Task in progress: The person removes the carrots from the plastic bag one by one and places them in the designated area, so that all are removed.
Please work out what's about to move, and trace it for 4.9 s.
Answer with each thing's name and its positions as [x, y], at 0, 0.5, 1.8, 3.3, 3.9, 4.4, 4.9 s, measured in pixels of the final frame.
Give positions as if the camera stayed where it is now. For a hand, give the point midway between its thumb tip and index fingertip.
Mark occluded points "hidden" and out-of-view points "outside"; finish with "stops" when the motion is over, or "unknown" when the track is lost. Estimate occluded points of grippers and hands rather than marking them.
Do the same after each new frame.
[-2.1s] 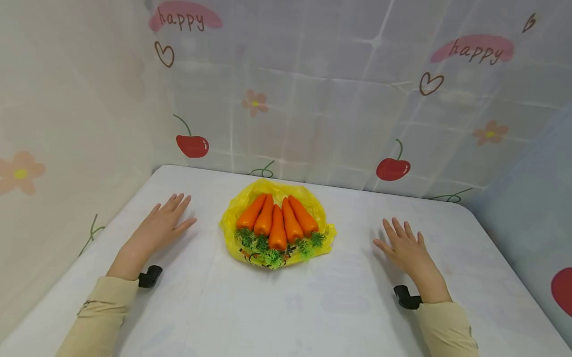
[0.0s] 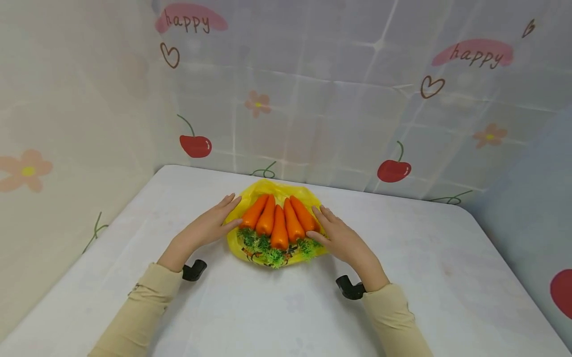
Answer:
orange carrot with green leaves: [305, 217] [305, 217] [304, 218] [308, 204] [288, 210] [248, 258] [231, 299]
right hand: [312, 221] [309, 221] [310, 225] [320, 212] [291, 220] [246, 269] [228, 310]

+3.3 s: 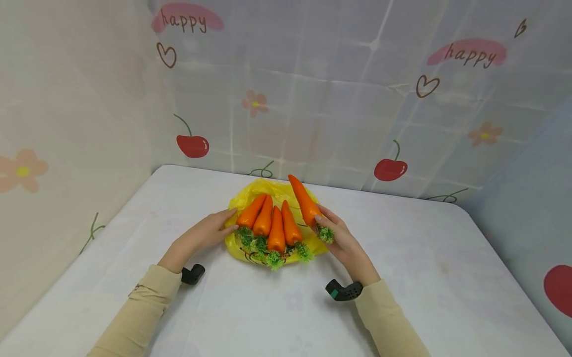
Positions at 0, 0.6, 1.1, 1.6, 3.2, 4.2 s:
orange carrot with green leaves: [306, 203] [286, 208] [247, 256] [230, 298] [200, 292] [200, 292]
right hand: [318, 211] [289, 219] [245, 268] [227, 309] [229, 296] [244, 272]

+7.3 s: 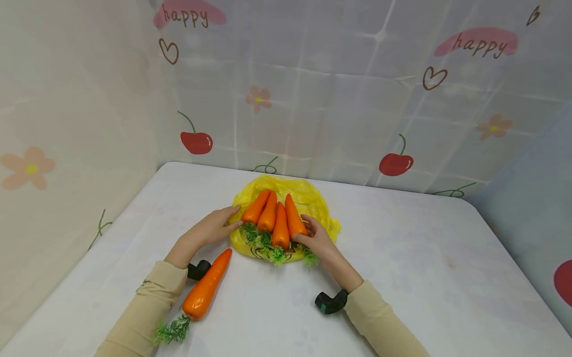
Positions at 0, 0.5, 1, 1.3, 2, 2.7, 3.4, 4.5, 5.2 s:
orange carrot with green leaves: [295, 219] [296, 221] [297, 220] [299, 215] [300, 210] [294, 209] [264, 233] [240, 273] [245, 283]
right hand: [299, 224] [302, 223] [306, 222] [312, 217] [314, 213] [303, 213] [272, 236] [245, 268] [247, 279]

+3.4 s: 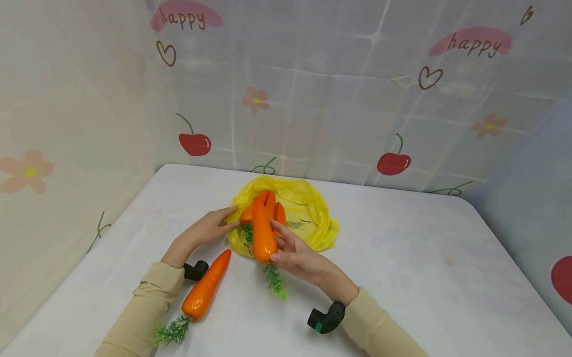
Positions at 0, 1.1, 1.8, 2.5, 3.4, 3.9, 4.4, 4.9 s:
orange carrot with green leaves: [263, 233] [239, 273] [244, 283] [223, 293] stops
right hand: [271, 236] [244, 268] [246, 279] [246, 278] [244, 278] [262, 250] [298, 220] [300, 223]

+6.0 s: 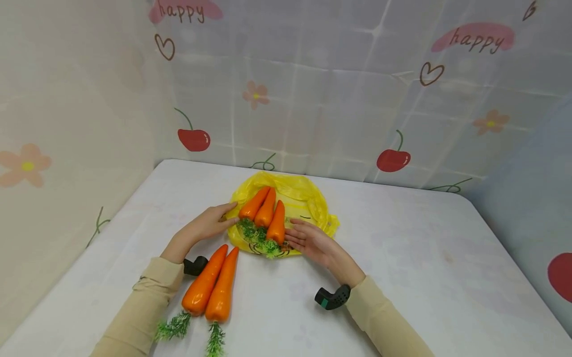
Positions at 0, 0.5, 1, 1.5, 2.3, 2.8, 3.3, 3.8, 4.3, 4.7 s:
orange carrot with green leaves: [277, 224] [278, 221] [279, 220] [280, 219] [282, 216] [280, 216] [275, 223] [265, 235] [259, 262] [253, 288]
right hand: [294, 223] [289, 221] [287, 220] [288, 221] [289, 220] [287, 220] [280, 226] [268, 240] [262, 260] [254, 279]

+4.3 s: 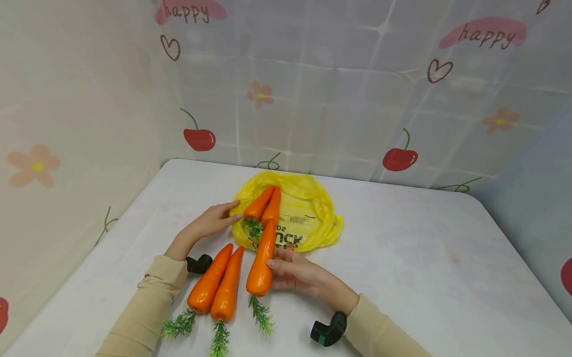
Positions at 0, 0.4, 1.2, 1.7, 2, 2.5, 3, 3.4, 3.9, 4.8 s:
orange carrot with green leaves: [263, 262] [257, 288] [251, 291] [244, 290] [253, 289] stops
right hand: [266, 260] [258, 279] [256, 281] [260, 278] [261, 279] [278, 264] [294, 216] [294, 207] [285, 208] [276, 207]

